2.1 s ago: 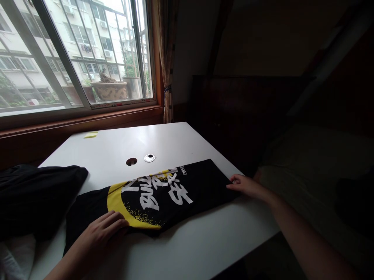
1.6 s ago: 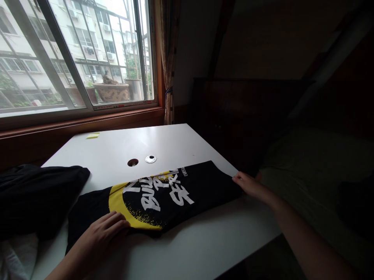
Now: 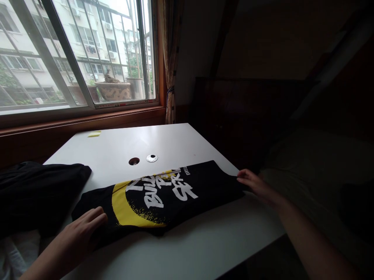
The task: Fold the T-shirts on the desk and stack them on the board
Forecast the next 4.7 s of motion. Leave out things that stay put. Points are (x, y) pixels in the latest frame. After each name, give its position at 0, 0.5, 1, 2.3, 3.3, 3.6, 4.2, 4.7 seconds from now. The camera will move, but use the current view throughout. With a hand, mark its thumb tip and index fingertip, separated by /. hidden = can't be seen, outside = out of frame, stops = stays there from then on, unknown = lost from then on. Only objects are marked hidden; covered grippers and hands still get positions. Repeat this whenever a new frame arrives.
black T-shirt with yellow and white print: (159, 199) (160, 200) (161, 200) (161, 201) (165, 201) stops
left hand: (92, 232)/(104, 227) (88, 237)/(101, 230) (101, 221)/(108, 206) (118, 216)/(123, 196) (133, 215)/(138, 196) (133, 199)/(134, 184) (115, 197)/(115, 184) (113, 197)/(114, 185)
right hand: (237, 178)/(237, 178) (236, 187)/(238, 186) (225, 183)/(220, 177) (197, 176)/(192, 166) (201, 168)/(199, 160) (201, 168)/(199, 163) (213, 166)/(212, 161) (216, 166)/(223, 169)

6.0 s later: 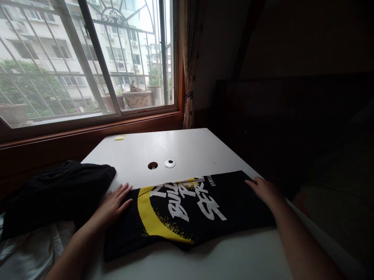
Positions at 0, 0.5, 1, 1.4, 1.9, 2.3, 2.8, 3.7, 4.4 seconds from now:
black T-shirt with yellow and white print: (186, 209) (189, 209) (192, 208) (173, 214) (165, 217) (166, 217) (177, 220) (173, 226) (173, 228)
left hand: (131, 200)/(132, 187) (128, 199)/(129, 187) (128, 199)/(128, 188) (127, 199)/(129, 188) (127, 199)/(129, 188) (128, 200)/(131, 189) (139, 221)/(146, 204) (162, 210)/(169, 196) (150, 201)/(158, 195)
right hand: (247, 180)/(251, 182) (252, 181)/(259, 187) (266, 193)/(271, 193) (200, 182)/(198, 179) (191, 199)/(188, 190) (203, 201)/(197, 183) (193, 216)/(186, 204) (186, 268)/(174, 235) (196, 243)/(188, 242)

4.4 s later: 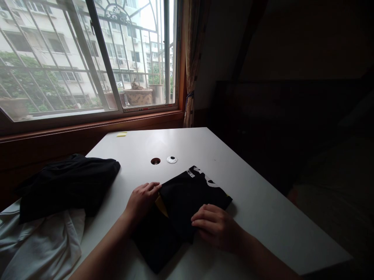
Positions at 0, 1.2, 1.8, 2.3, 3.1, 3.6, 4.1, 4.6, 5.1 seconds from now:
black T-shirt with yellow and white print: (178, 215) (177, 216) (173, 217) (167, 218) (167, 222) (166, 222) (165, 225) (168, 226) (169, 225)
left hand: (155, 192)/(163, 187) (152, 192)/(158, 191) (144, 188)/(149, 186) (128, 191)/(134, 192) (137, 218)/(128, 221) (139, 210)/(136, 212) (130, 210)/(125, 210) (167, 218)/(171, 196) (166, 217)/(169, 194)

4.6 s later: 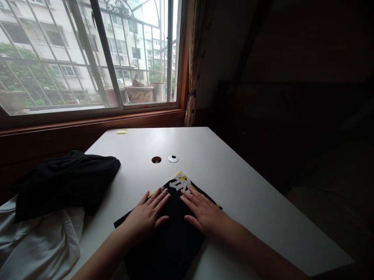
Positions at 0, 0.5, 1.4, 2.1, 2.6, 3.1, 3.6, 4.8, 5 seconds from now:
black T-shirt with yellow and white print: (169, 227) (171, 226) (171, 214) (174, 208) (174, 214) stops
left hand: (169, 219)/(173, 196) (168, 217)/(171, 194) (161, 203)/(162, 188) (155, 198)/(158, 197) (160, 208)/(153, 218) (153, 192)/(157, 179) (151, 193)/(151, 180) (161, 197)/(161, 180) (166, 204)/(167, 187)
right hand: (186, 218)/(180, 197) (205, 211)/(198, 194) (200, 191)/(193, 190) (203, 183)/(196, 181) (198, 190)/(192, 185) (189, 183)/(182, 179) (164, 188)/(163, 175) (183, 175)/(180, 167) (180, 180)/(174, 172)

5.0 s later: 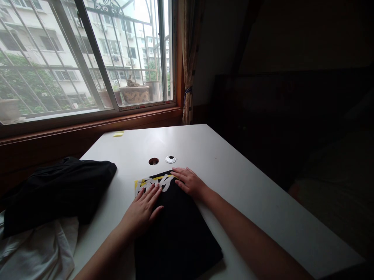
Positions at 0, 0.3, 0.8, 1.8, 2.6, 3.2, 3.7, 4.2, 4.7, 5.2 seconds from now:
black T-shirt with yellow and white print: (172, 221) (171, 222) (172, 223) (172, 223) (171, 223) (172, 221) (173, 219) (175, 208) (178, 205) (178, 199)
left hand: (163, 208)/(164, 190) (152, 199)/(150, 184) (144, 193)/(141, 180) unknown
right hand: (177, 182)/(171, 174) (175, 185)/(170, 178) (175, 184)/(170, 177) (177, 180)/(172, 174) (154, 206)/(148, 192) (174, 177)/(171, 170) (179, 176)/(176, 169) (188, 171)/(186, 165) (180, 177)/(178, 167) (157, 233)/(148, 208)

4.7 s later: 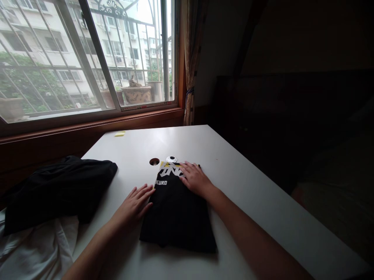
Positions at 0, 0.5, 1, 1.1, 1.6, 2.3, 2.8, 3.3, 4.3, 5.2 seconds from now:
black T-shirt with yellow and white print: (178, 206) (178, 201) (172, 210) (170, 213) (171, 215) (173, 218) (174, 218) (174, 218) (166, 209) (167, 209)
left hand: (150, 203)/(156, 191) (139, 195)/(142, 185) (138, 195)/(141, 183) (138, 193)/(140, 179) (144, 196)/(148, 186) (145, 200)/(147, 186) (145, 199)/(147, 186) (156, 210)/(164, 204) (155, 205)/(159, 195) (135, 256)/(145, 251)
right hand: (180, 178)/(178, 168) (156, 234)/(148, 208) (153, 270)/(132, 265) (154, 278)/(134, 279) outside (170, 186)/(166, 175) (187, 171)/(185, 165) (184, 179)/(181, 172) (185, 227)/(184, 219) (210, 240)/(208, 245)

